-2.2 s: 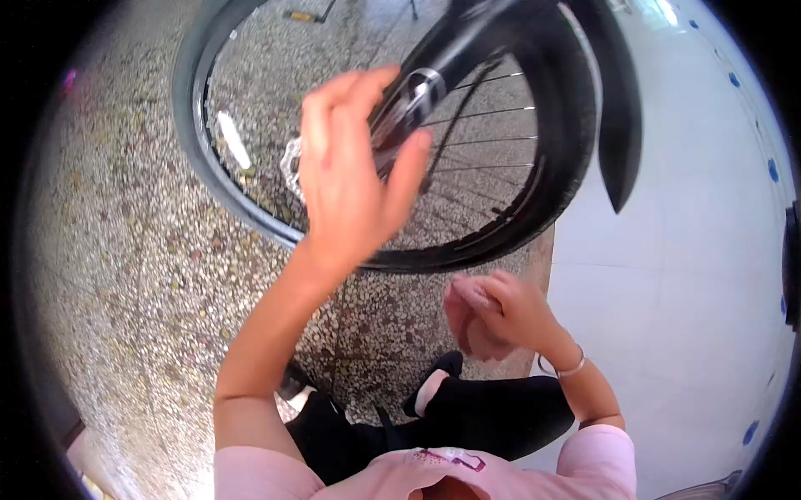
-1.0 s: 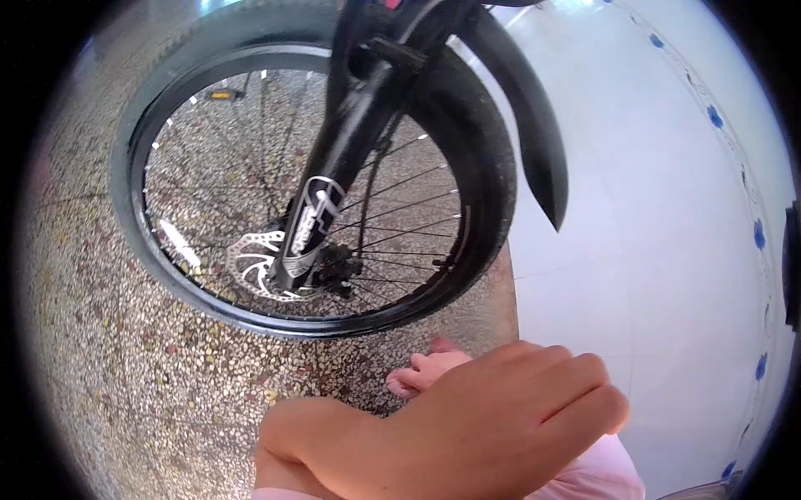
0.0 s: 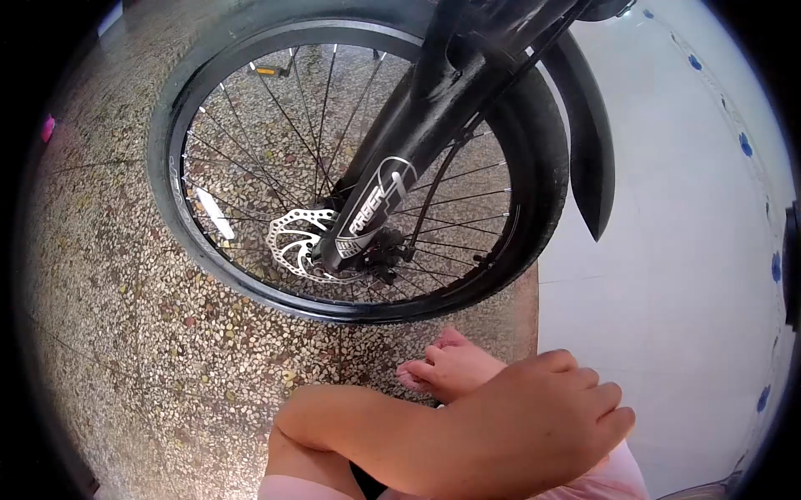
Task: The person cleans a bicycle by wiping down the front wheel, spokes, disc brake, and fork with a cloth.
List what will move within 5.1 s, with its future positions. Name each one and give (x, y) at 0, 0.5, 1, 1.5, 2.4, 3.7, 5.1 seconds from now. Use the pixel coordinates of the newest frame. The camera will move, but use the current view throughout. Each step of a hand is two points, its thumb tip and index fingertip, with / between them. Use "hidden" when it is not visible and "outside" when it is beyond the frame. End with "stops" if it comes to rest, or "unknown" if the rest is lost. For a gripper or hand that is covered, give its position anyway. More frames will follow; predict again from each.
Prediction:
pink cleaning cloth: (428, 362) (426, 366) (424, 369) (424, 367) (421, 360) (465, 253) (411, 342)
left hand: (583, 457)/(587, 432) (543, 402)/(569, 370) (462, 171)/(413, 67) (442, 160)/(407, 70) (407, 121)/(400, 121) (386, 118)/(395, 145) (380, 139)/(382, 172)
right hand: (427, 383)/(409, 370) (425, 385)/(409, 375) (425, 386)/(411, 378) (428, 383)/(412, 376) (436, 368)/(417, 349) (484, 255)/(477, 219) (415, 344)/(399, 318)

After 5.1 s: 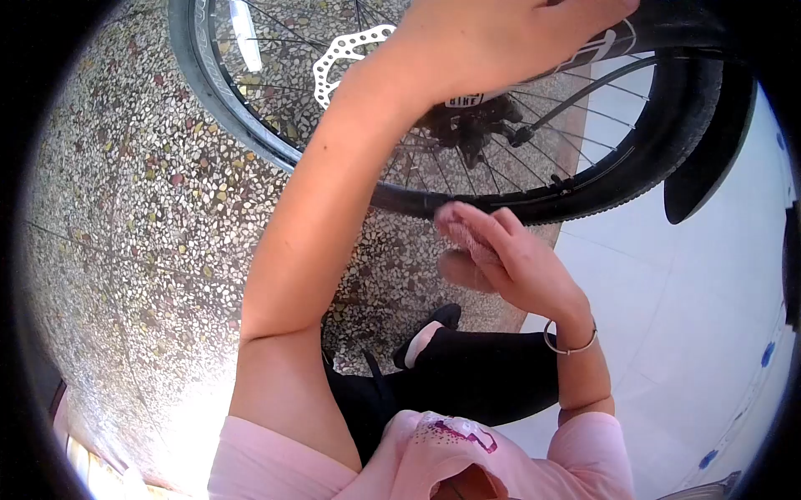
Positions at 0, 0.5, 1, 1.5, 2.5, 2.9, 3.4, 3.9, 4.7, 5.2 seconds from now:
pink cleaning cloth: (468, 250) (436, 231) (439, 240) (447, 306) (457, 305) (454, 302) (469, 294) (459, 295) (456, 291) (454, 287)
left hand: outside/(570, 22) (632, 2)/(573, 36) (608, 35)/(558, 28) (608, 88)/(566, 28) (599, 68)/(573, 11) (578, 71)/(571, 14) (593, 76)/(582, 14) (582, 54)/(577, 21) (599, 55)/(578, 24) (596, 54)/(574, 20)
right hand: (472, 254)/(461, 216) (453, 222)/(444, 165) (460, 214)/(455, 168) (447, 322)/(430, 291) (457, 315)/(455, 297) (463, 311)/(458, 300) (464, 315)/(452, 291) (458, 314)/(453, 294) (464, 310)/(454, 288) (472, 313)/(445, 280)

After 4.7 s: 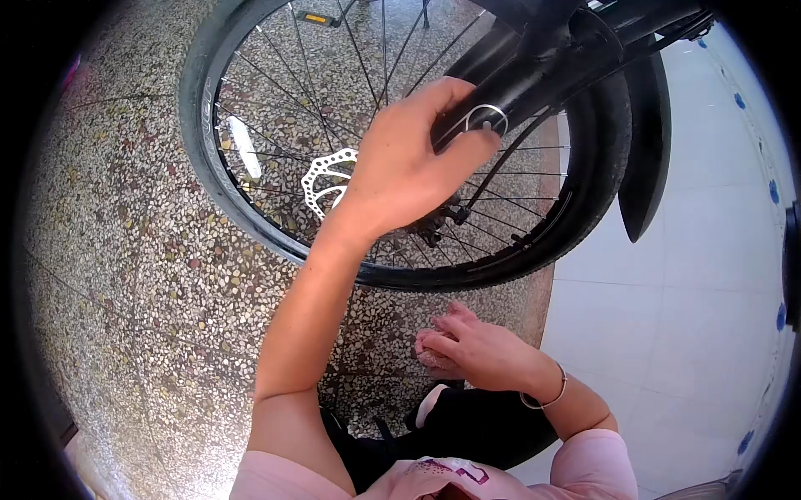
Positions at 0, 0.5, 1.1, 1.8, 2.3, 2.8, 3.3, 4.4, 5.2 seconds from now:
pink cleaning cloth: (436, 347) (435, 345) (431, 348) (435, 347) (434, 348) (433, 348) (432, 347) (401, 229) (355, 33)
left hand: (486, 140)/(476, 113) (484, 140)/(473, 109) (470, 141)/(473, 119) (505, 119)/(479, 118) (413, 73)/(432, 63) (441, 58)/(460, 49) (402, 48)/(415, 57) (321, 61)/(335, 52) (196, 76)/(206, 59)
right hand: (444, 362)/(433, 345) (455, 365)/(427, 340) (449, 370)/(420, 345) (453, 368)/(427, 340) (444, 365)/(428, 344) (441, 367)/(424, 349) (442, 363)/(425, 349) (390, 267)/(369, 249) (363, 85)/(332, 67)

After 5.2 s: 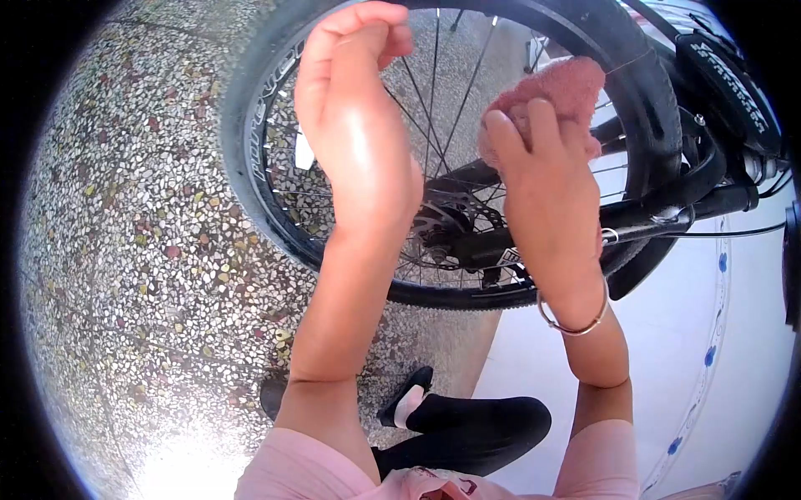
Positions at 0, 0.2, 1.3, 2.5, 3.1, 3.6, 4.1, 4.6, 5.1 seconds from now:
pink cleaning cloth: (548, 105) (523, 111) (479, 395) (507, 274) (464, 282) (518, 271) (527, 259) (479, 275) (440, 346)
left hand: (361, 29)/(385, 14) (325, 16)/outside (664, 188)/(677, 165) (595, 216)/(612, 196) (596, 214)/(614, 195) (591, 206)/(616, 175) (593, 217)/(623, 192) (591, 213)/(619, 189) (622, 234)/(618, 186)
right hand: (526, 156)/(508, 121) (530, 174)/(501, 142) (465, 378)/(451, 362) (515, 266)/(506, 255) (477, 276)/(453, 263) (539, 248)/(523, 232) (537, 262)/(525, 239) (492, 281)/(481, 257) (444, 351)/(432, 337)

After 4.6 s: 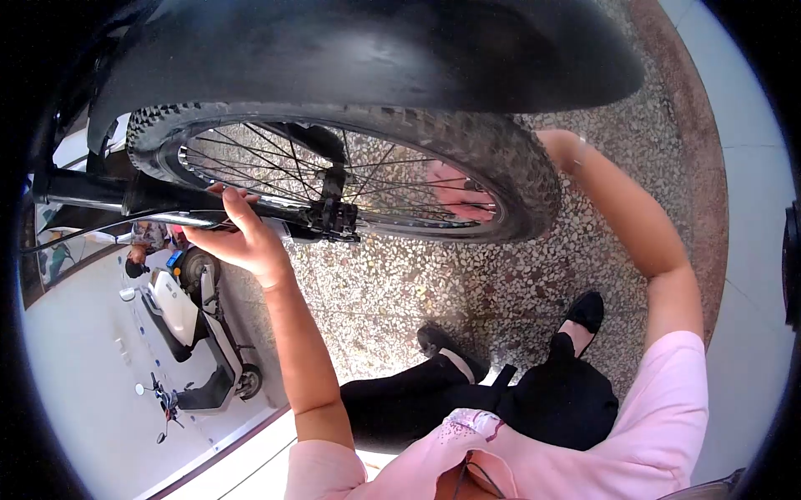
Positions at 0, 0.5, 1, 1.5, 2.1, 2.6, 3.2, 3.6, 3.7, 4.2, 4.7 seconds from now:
pink cleaning cloth: (456, 190) (567, 280) (375, 222) (400, 186) (413, 255) (603, 176) (579, 218) (572, 217) (570, 216) (579, 229) (181, 213)
left hand: (225, 189)/(190, 199) (196, 219)/(189, 200) (215, 214)/(195, 208) (213, 214)/(193, 207) (212, 217)/(190, 205) (214, 212)/(190, 207) (214, 214)/(190, 207) (172, 221)/(176, 201) (163, 211)/(169, 193) (209, 210)/(178, 205) (218, 226)/(216, 196)
right hand: (498, 182)/(469, 159) (572, 287)/(554, 268) (366, 229)/(352, 195) (405, 217)/(380, 163) (428, 271)/(399, 235) (614, 132)/(606, 91) (592, 171)/(590, 148) (577, 174)/(577, 151) (574, 174)/(574, 149) (579, 207)/(590, 169) (208, 251)/(206, 231)

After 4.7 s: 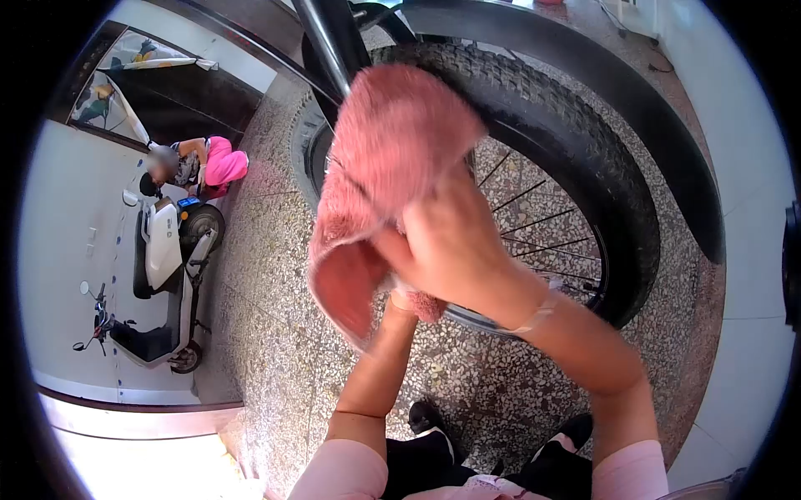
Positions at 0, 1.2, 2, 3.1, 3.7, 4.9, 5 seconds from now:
pink cleaning cloth: (382, 175) (451, 244) (477, 270) stops
left hand: (389, 215)/(383, 185) (365, 215)/(391, 194) (398, 184)/(368, 164) (417, 194)/(366, 164) (419, 197)/(367, 164) stops
right hand: (387, 234)/(397, 214) (433, 255)/(432, 215) (453, 287)/(463, 256) stops

